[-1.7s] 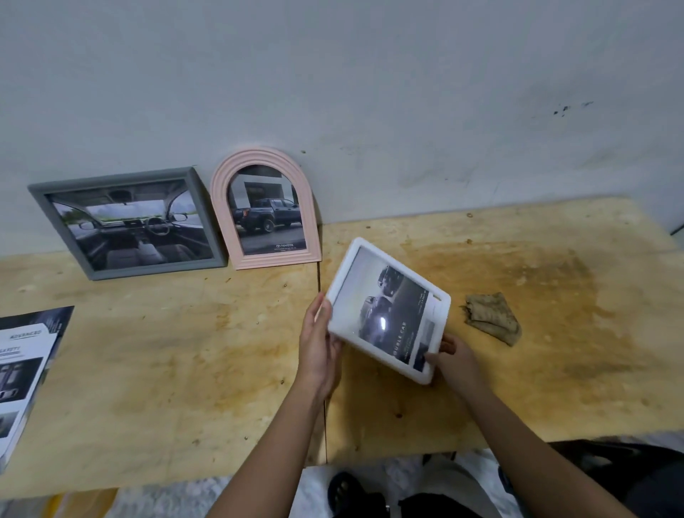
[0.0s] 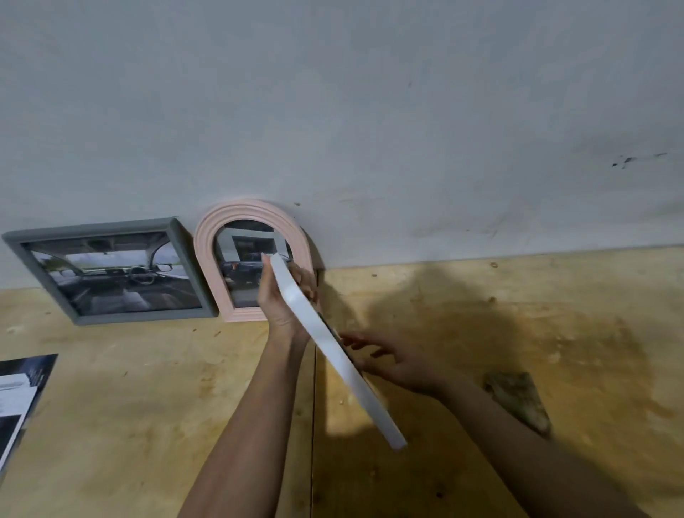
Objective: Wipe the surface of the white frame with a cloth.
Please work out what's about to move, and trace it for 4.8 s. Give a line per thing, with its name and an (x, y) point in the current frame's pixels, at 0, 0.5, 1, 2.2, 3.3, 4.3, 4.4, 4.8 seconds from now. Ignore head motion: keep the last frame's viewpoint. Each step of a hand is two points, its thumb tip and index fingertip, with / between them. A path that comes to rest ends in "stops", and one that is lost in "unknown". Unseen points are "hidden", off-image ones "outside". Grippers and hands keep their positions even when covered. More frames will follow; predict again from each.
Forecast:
white picture frame: (337, 350) (314, 353) (341, 340) (379, 285) (376, 296) (377, 302) stops
brown cloth: (518, 399) (518, 399) (518, 399) (518, 399) (518, 399) (384, 435) (361, 446) (285, 490)
right hand: (354, 359)/(340, 335) (352, 362)/(344, 326) (385, 332)/(371, 303) (411, 284)/(398, 287) (441, 348)/(446, 321) (368, 472)/(379, 441) (344, 485)/(356, 453) (261, 509)/(267, 495)

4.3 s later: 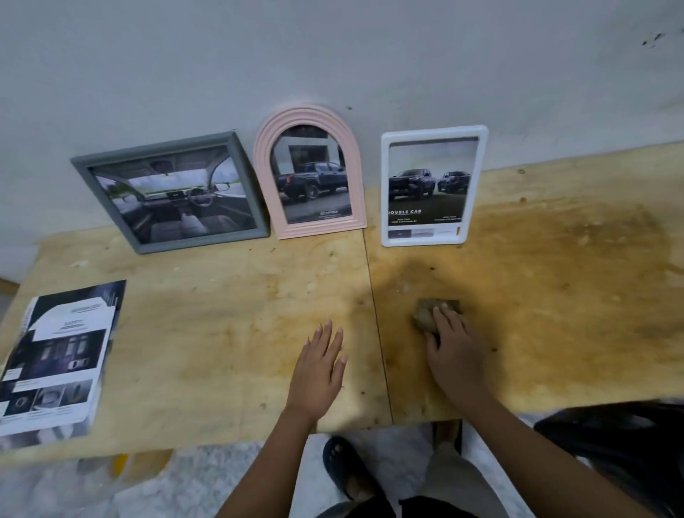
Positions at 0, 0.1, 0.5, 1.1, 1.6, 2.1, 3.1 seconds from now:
brown cloth: (436, 316) (415, 327) (351, 366) (344, 321) (342, 300) (340, 317) (323, 287)
left hand: (347, 355)/(340, 325) (339, 363)/(334, 331) (333, 359)/(331, 337) (330, 320)/(329, 329) (322, 298)/(315, 303) (318, 321)/(306, 303) (297, 289)/(300, 280)
right hand: (429, 339)/(435, 315) (410, 350)/(416, 326) (347, 361)/(349, 354) (358, 298)/(350, 305) (361, 294)/(366, 289) (357, 317)/(359, 312) (370, 293)/(378, 282)

